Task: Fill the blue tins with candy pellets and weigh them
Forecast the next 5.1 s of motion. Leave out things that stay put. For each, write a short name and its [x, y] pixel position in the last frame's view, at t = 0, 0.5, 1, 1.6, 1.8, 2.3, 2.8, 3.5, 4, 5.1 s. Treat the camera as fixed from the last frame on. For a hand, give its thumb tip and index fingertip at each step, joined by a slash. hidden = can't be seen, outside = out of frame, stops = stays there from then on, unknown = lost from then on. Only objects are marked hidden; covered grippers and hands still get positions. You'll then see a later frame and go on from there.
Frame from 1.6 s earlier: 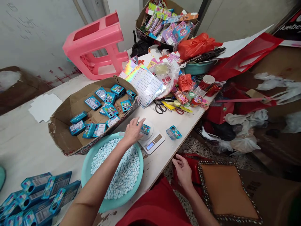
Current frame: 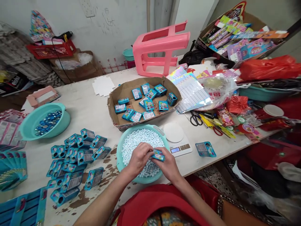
blue candy tin: [158, 155] [138, 153] [104, 159] stops
blue candy tin: [206, 149] [206, 149] [205, 147] [177, 132] [177, 131] [177, 131] [177, 131] [177, 131] [177, 131] [179, 132]
left hand: [151, 151]/[153, 152] [132, 160]/[134, 150] [105, 161]/[100, 159] [151, 157]/[150, 149] [153, 148]/[151, 147] [138, 133]/[139, 137] [142, 132]/[142, 135] [140, 131]/[141, 135] [140, 131]/[141, 135] [141, 133]/[143, 138]
right hand: [153, 158]/[155, 149] [166, 155]/[176, 143] [204, 147]/[210, 147] [182, 135]/[189, 129] [197, 147]/[202, 143] [194, 155]/[197, 152] [194, 156]/[195, 154] [192, 160]/[193, 159] [192, 163]/[193, 162] [182, 134]/[184, 131]

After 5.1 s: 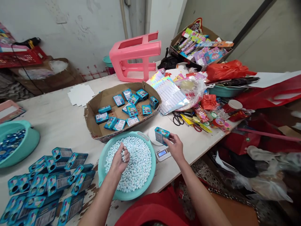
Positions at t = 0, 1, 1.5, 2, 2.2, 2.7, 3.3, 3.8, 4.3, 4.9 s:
blue candy tin: [162, 136] [135, 157] [161, 140] [160, 134] stops
blue candy tin: [111, 123] [111, 123] [111, 123] [111, 123] [114, 121] [117, 128] [168, 178] [171, 176] [172, 178] [176, 176]
handful of white candy pellets: [124, 154] [119, 150] hidden hidden hidden hidden hidden hidden hidden hidden
left hand: [123, 143]/[125, 149] [114, 138]/[120, 143] [125, 146]/[125, 145] [125, 136]/[124, 131] [115, 126]/[114, 118] [119, 132]/[116, 125] [137, 154]/[136, 150] [129, 150]/[128, 152] [135, 148]/[134, 146] [159, 130]/[157, 131]
right hand: [164, 138]/[166, 134] [137, 161]/[137, 154] [161, 146]/[165, 141] [165, 142]/[171, 135] [176, 148]/[181, 143] [172, 162]/[173, 156] [168, 182]/[172, 174] [172, 179]/[176, 173] [173, 181]/[176, 175] [178, 179]/[181, 174]

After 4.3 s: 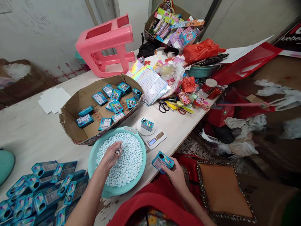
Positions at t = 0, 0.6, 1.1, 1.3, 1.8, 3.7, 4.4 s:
blue candy tin: [147, 125] [147, 125] [147, 125] [147, 125] [147, 125] outside outside
blue candy tin: [163, 163] [167, 160] [170, 161] [170, 160] [169, 161] [171, 132] [144, 160]
left hand: [122, 144]/[122, 142] [143, 121]/[142, 123] [147, 120]/[146, 121] [147, 121]/[145, 120] [141, 120]/[139, 122] outside outside
right hand: [163, 165]/[166, 159] [168, 163]/[170, 157] [171, 162]/[173, 158] [171, 163]/[173, 157] [170, 163]/[173, 158] [173, 134]/[172, 129] [144, 167]/[143, 154]

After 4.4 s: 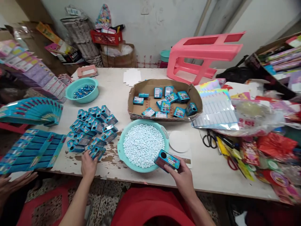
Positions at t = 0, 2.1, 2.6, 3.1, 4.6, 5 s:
blue candy tin: [167, 161] hidden hidden [203, 157] [150, 144] [151, 142]
left hand: [97, 155]/[90, 150] [144, 140]/[140, 140] [144, 139]/[139, 138] [144, 137]/[142, 138] [141, 123]/[142, 128] [142, 122]/[144, 127]

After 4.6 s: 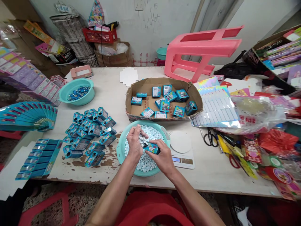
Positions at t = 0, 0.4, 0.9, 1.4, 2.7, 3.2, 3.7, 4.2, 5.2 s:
blue candy tin: [151, 148] [151, 146] [152, 142] [166, 146] [153, 146] [149, 144] [148, 142] [180, 138] [186, 137]
blue candy tin: [148, 113] [148, 113] [148, 113] [148, 113] [148, 113] [148, 113] [148, 113] [148, 113] [155, 148]
left hand: [141, 126]/[142, 132] [141, 125]/[143, 131] [144, 124]/[147, 128] [151, 134]/[148, 133] [141, 125]/[144, 131] [138, 125]/[141, 131] [142, 122]/[144, 128] [147, 116]/[144, 116] [164, 142]/[162, 137]
right hand: [147, 149]/[149, 141] [148, 148]/[150, 140] [148, 144]/[150, 137] [163, 146]/[165, 138] [151, 147]/[152, 140] [145, 145]/[147, 138] [146, 142]/[149, 135] [181, 136]/[185, 128] [168, 157]/[171, 146]

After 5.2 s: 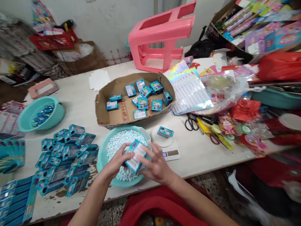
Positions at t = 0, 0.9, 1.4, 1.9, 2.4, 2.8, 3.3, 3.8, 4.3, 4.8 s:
blue candy tin: [136, 156] [142, 158] [155, 161] [152, 177] [135, 155] stops
handful of white candy pellets: hidden [117, 148] [115, 154] [120, 151] [116, 153] [114, 154] [115, 153] [116, 154] [116, 156] [114, 158]
left hand: [133, 153]/[134, 146] [123, 146]/[123, 146] [111, 144]/[117, 145] [120, 143]/[121, 144] [110, 142]/[115, 144] [110, 143]/[114, 144] [112, 142]/[114, 144] [114, 141]/[116, 144] [113, 141]/[116, 142] [112, 143]/[116, 144]
right hand: [141, 168]/[138, 159] [133, 167]/[138, 158] [166, 151]/[143, 146] [154, 156]/[139, 161] [124, 163]/[129, 153] [123, 164]/[128, 154] [122, 164]/[128, 153] [123, 164]/[128, 153] [122, 163]/[128, 153] [120, 162]/[125, 153]

